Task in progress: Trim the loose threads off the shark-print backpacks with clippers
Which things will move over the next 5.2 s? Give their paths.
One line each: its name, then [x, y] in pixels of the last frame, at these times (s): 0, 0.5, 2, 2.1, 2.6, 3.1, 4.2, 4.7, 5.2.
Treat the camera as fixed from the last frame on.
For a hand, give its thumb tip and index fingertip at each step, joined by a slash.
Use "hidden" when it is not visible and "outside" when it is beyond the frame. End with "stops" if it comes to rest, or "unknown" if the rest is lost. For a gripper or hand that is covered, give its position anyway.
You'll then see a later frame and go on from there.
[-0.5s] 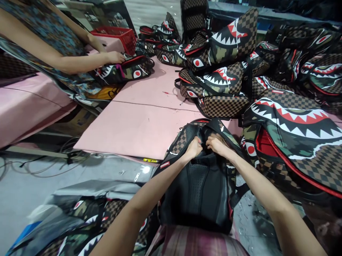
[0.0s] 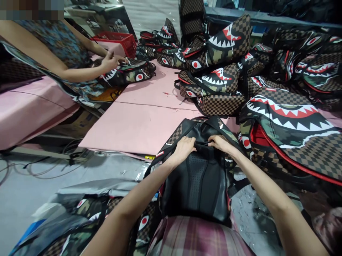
checkered camo shark-print backpack: [197, 172] [201, 169] [197, 172] [197, 173] [198, 172] [198, 169] [191, 147] [187, 146] [187, 146]
small black thread clippers: hidden hidden hidden hidden hidden hidden [229, 151] [205, 170] [179, 190]
left hand: [195, 149]/[194, 144] [195, 195]/[194, 200] [197, 168]/[196, 170] [199, 166]/[197, 168] [194, 160]/[194, 161] [191, 185]/[187, 186] [182, 178]/[183, 166] [155, 182]/[157, 179] [170, 184]/[165, 171]
right hand: [209, 143]/[208, 142] [213, 178]/[211, 175] [207, 158]/[208, 158] [207, 157]/[208, 158] [204, 165]/[205, 165] [210, 149]/[209, 146] [226, 149]/[223, 150] [214, 187]/[209, 180] [177, 188]/[174, 181]

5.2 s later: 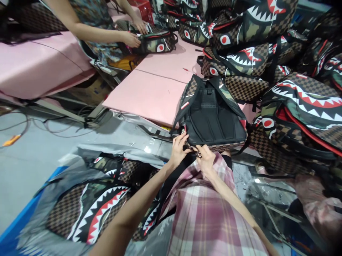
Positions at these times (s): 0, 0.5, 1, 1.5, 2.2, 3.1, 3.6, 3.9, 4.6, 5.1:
checkered camo shark-print backpack: [212, 116] [213, 116] [213, 115] [211, 115] [213, 116] [213, 118] [213, 119] [210, 127] [205, 126] [204, 126]
small black thread clippers: [199, 154] [208, 155] [199, 149] [202, 151] [205, 152] [248, 153] [246, 155] [248, 158] [245, 159] [251, 157]
left hand: [191, 147]/[188, 135] [190, 145]/[192, 145] [189, 144]/[190, 148] [177, 149]/[174, 149] [193, 147]/[193, 138] [198, 156]/[197, 158] unknown
right hand: [198, 151]/[195, 147] [203, 151]/[200, 148] [199, 151]/[200, 147] [203, 155]/[205, 149] [210, 151]/[205, 148] [240, 150]/[240, 152] [238, 152]/[238, 155] [240, 154]/[240, 157] [238, 157]/[238, 158] [243, 152]/[244, 150]

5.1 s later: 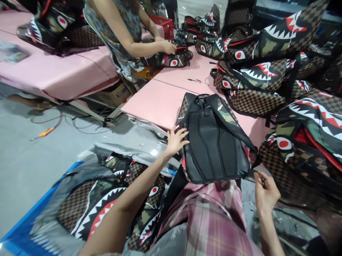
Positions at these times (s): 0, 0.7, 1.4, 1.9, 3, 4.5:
checkered camo shark-print backpack: [213, 139] [208, 136] [207, 137] [215, 138] [197, 140] [202, 145]
small black thread clippers: [262, 181] [193, 139] [216, 137] [268, 128] hidden [262, 212]
left hand: [188, 140]/[189, 132] [184, 138]/[186, 139] [171, 136]/[174, 140] [170, 129]/[168, 129] [152, 114]/[160, 119] [160, 174]/[163, 164]
right hand: [253, 174]/[254, 171] [193, 141]/[194, 139] [213, 140]/[217, 133] [256, 126]/[258, 130] [254, 131]/[251, 138] [259, 195]/[257, 190]

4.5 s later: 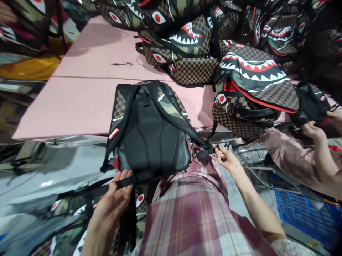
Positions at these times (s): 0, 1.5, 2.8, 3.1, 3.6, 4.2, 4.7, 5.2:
checkered camo shark-print backpack: [150, 129] [143, 130] [148, 129] [149, 129] [149, 129] [143, 131] [142, 130] [149, 134]
small black thread clippers: [222, 156] [177, 149] [171, 150] [171, 150] hidden hidden hidden [191, 121]
left hand: [112, 180]/[113, 170] [161, 155]/[164, 156] [162, 154]/[167, 154] [163, 154]/[169, 154] [162, 158]/[167, 149] [153, 145]/[157, 151] [155, 144]/[161, 146] [90, 152]/[99, 151]
right hand: [218, 146]/[215, 143] [167, 152]/[174, 156] [172, 150]/[174, 149] [173, 150]/[175, 150] [181, 138]/[181, 137] [165, 144]/[162, 140] [162, 142]/[160, 141] [183, 125]/[187, 117]

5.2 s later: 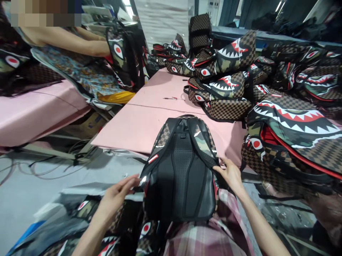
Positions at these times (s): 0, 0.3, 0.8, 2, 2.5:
checkered camo shark-print backpack: [182, 169] [180, 170] [185, 170] [191, 166] [184, 165]
small black thread clippers: [222, 165] [204, 178] [202, 173] [219, 138] [219, 140]
left hand: [137, 180]/[140, 177] [153, 168]/[147, 164] [177, 181]/[175, 189] [191, 164]/[181, 151] [165, 136]/[161, 133]
right hand: [214, 167]/[218, 159] [198, 177]/[201, 179] [196, 171]/[198, 172] [210, 141]/[214, 140] [212, 140]/[214, 140]

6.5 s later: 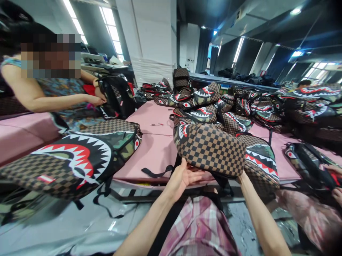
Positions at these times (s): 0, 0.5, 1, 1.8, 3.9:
checkered camo shark-print backpack: [209, 148] [185, 169] [179, 193] [181, 187] [177, 184]
left hand: [185, 157]/[197, 161] [158, 194]/[169, 194] unknown

